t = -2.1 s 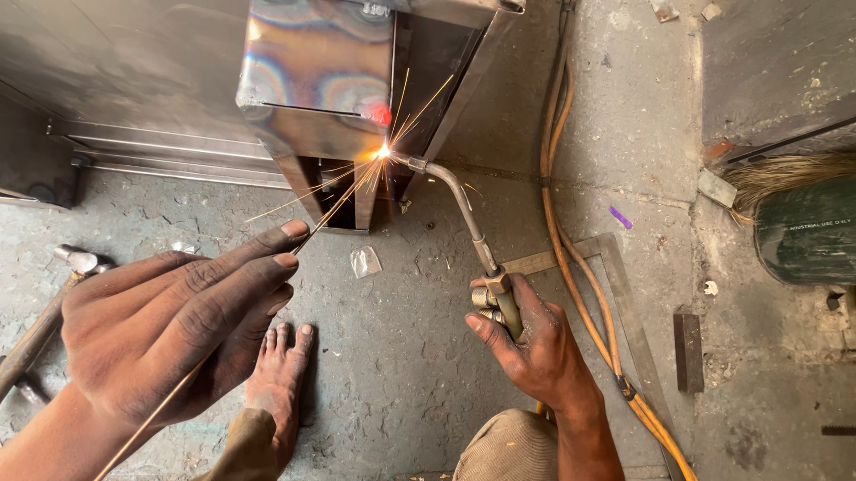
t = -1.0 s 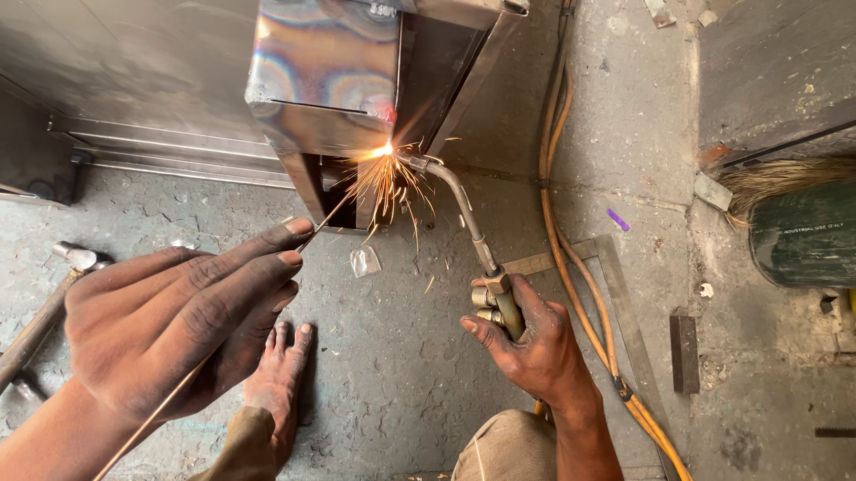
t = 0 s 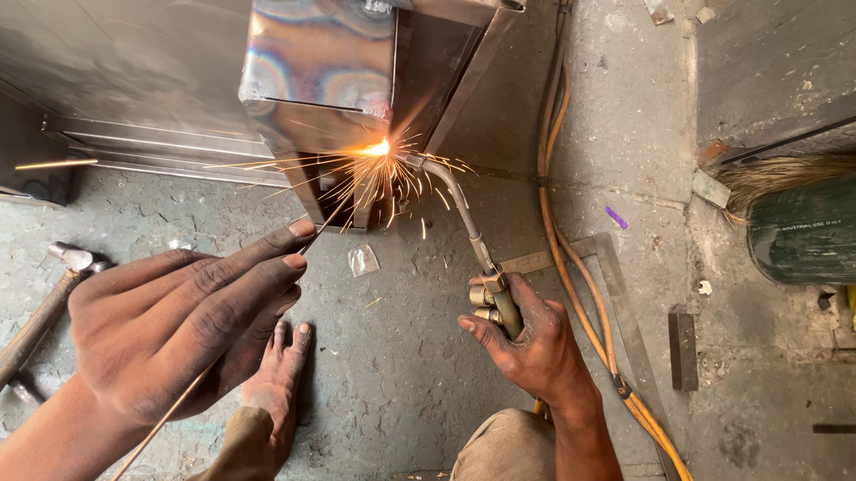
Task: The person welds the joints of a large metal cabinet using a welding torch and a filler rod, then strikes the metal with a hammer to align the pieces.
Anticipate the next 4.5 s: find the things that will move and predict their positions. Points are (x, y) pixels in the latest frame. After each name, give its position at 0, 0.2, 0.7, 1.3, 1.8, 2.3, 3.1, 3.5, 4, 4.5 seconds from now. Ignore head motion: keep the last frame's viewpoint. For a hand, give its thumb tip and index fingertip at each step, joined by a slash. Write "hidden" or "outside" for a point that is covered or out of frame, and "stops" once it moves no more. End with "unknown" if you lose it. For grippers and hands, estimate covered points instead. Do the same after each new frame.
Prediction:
gas welding torch: (477, 242) (478, 241) (466, 219) (472, 220) (484, 240) (481, 242) stops
thin copper filler rod: (241, 321) (244, 316) (254, 319) (260, 312) (258, 314) (259, 314) (260, 318) (261, 319) (263, 318) (271, 317)
left hand: (299, 285)/(288, 255) (298, 276)/(290, 247) (284, 294)/(285, 268) (282, 292)/(281, 263) (296, 279)/(294, 254) (302, 279)/(297, 252) (304, 283)/(299, 257) (303, 281)/(300, 256) (304, 278)/(301, 256) (311, 285)/(311, 258)
right hand: (469, 323)/(479, 288) (467, 326)/(479, 289) (473, 263)/(455, 272) (467, 277)/(469, 267) (471, 315)/(480, 291) (473, 316)/(478, 290) (469, 320)/(477, 288) stops

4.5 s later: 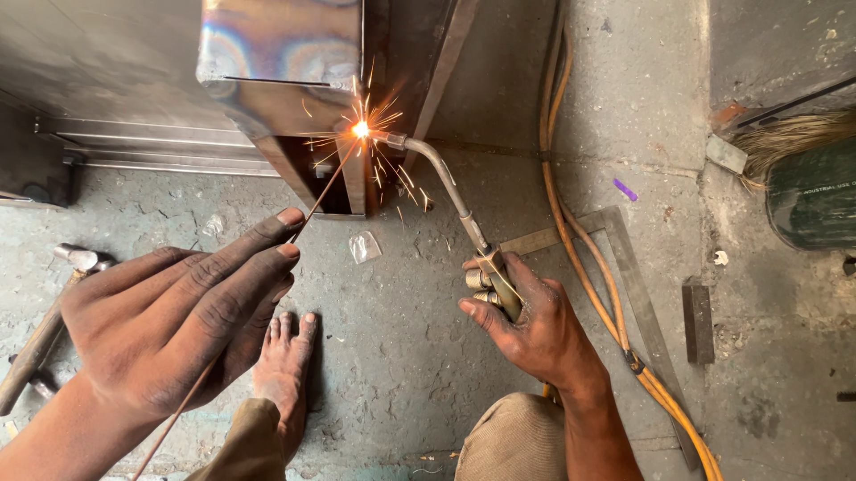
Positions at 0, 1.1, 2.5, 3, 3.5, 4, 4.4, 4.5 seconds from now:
thin copper filler rod: (247, 309) (251, 307) (260, 310) (263, 308) (262, 312) (263, 308) (187, 263) (193, 251)
left hand: (289, 274)/(286, 245) (296, 271)/(290, 241) (303, 267)/(300, 238) (308, 263)/(307, 232) (308, 261)/(307, 230) (296, 270)/(298, 245) (220, 255)/(230, 250) (224, 271)/(237, 270)

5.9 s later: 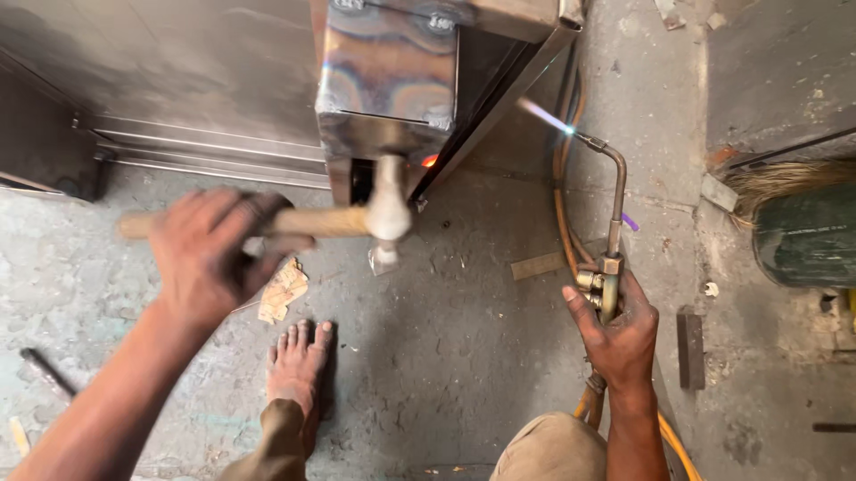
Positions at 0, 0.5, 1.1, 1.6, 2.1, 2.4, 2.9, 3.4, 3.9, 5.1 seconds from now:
gas welding torch: (614, 238) (603, 235) (600, 235) (654, 288) (655, 290) (727, 296) outside outside hidden outside
thin copper filler rod: (246, 306) (246, 306) (246, 306) hidden hidden hidden hidden hidden hidden outside
ball-peen hammer with wooden handle: (288, 222) (322, 211) (327, 131) hidden hidden hidden outside stops
left hand: (320, 254)/(289, 216) (318, 222)/(290, 189) (276, 263)/(249, 245) (273, 287)/(266, 275) (241, 322)/(253, 312) (243, 321)/(248, 294) (495, 145)/(480, 131) outside outside outside
right hand: (568, 292)/(587, 274) (562, 292)/(578, 272) (560, 290)/(576, 272) (621, 320)/(622, 318) (621, 325)/(621, 330) (704, 333)/(687, 334) outside outside unknown

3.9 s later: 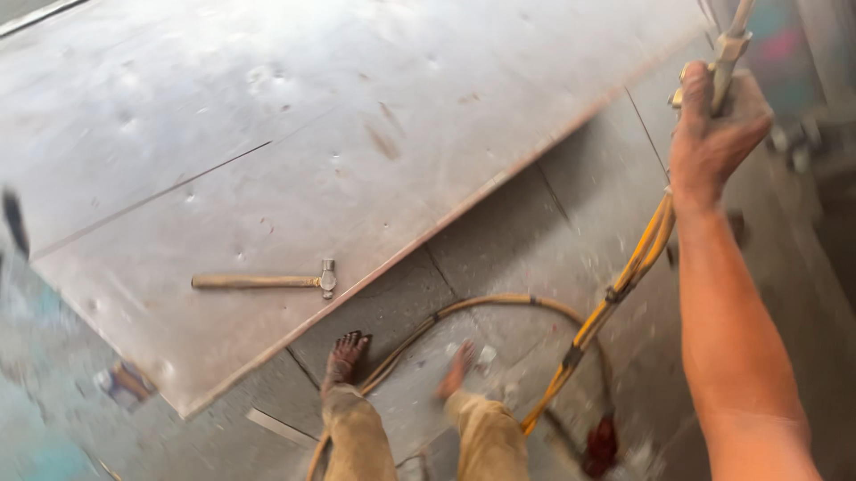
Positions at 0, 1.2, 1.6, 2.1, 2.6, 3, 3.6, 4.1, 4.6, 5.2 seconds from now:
gas welding torch: (730, 47) (484, 260) (486, 242) (469, 249) (465, 243) (462, 247) stops
thin copper filler rod: hidden (388, 334) (382, 282) (387, 293) (382, 297) (392, 308) (378, 317) (374, 317) stops
left hand: (352, 328)/(349, 321) (394, 314)/(390, 306) (379, 299)/(376, 289) (396, 280)/(393, 278) (390, 283)/(386, 280) (401, 289)/(399, 285) (402, 281)/(399, 274) stops
right hand: (691, 76)/(692, 105) (490, 274)/(491, 260) (488, 261)/(490, 243) (470, 272)/(476, 258) (465, 269)/(470, 256) (462, 272)/(467, 257) stops

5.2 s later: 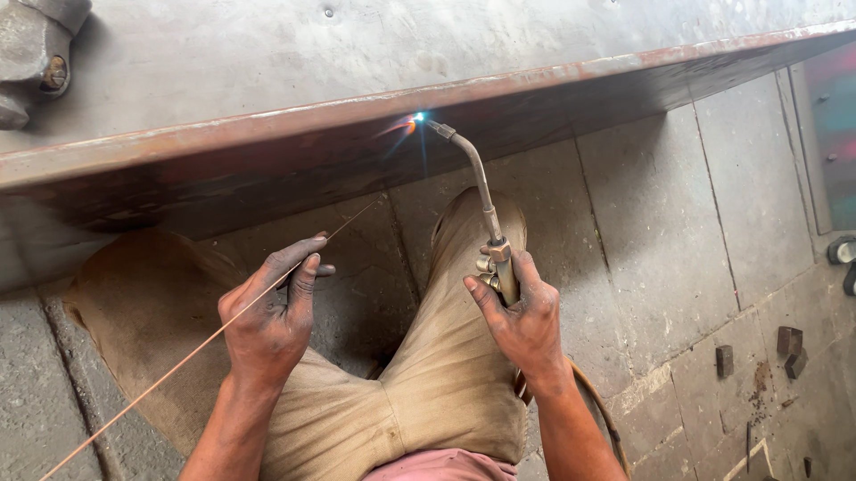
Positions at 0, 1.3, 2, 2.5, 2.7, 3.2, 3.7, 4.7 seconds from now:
thin copper filler rod: (207, 341) (204, 342) (203, 345) (202, 346) (203, 347) (200, 351) (217, 345) (330, 337)
left hand: (320, 259)/(318, 240) (313, 260)/(311, 240) (313, 262)/(311, 242) (313, 261)/(311, 241) (312, 262)/(310, 242) (314, 264)/(312, 242) (312, 263)/(313, 243) (388, 287)/(392, 255)

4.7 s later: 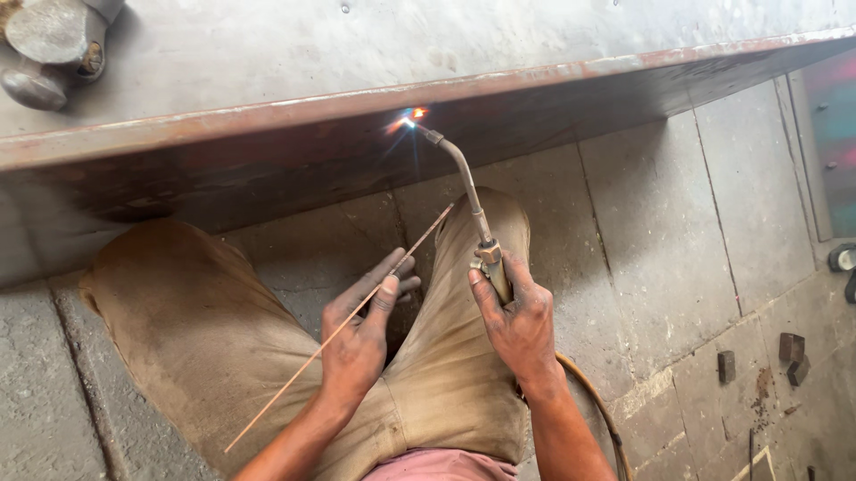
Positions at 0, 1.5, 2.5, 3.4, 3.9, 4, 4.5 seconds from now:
gas welding torch: (481, 226) outside outside outside (442, 150) (562, 106) (577, 208)
thin copper filler rod: (338, 329) (103, 293) (123, 297) (154, 273) (457, 235) (500, 250) (401, 220)
ball-peen hammer with wooden handle: (51, 37) outside (476, 177) (508, 154) outside stops
left hand: (396, 280)/(399, 250) (35, 467)/(68, 364) outside (78, 440)/(116, 342) (488, 262)/(483, 240) (535, 243)/(551, 247) (370, 260)/(391, 244)
right hand: (476, 274)/(488, 256) outside (458, 182)/(475, 163) (479, 167)/(510, 144) (639, 109)/(671, 56) (566, 215)/(616, 132) (541, 258)/(553, 229)

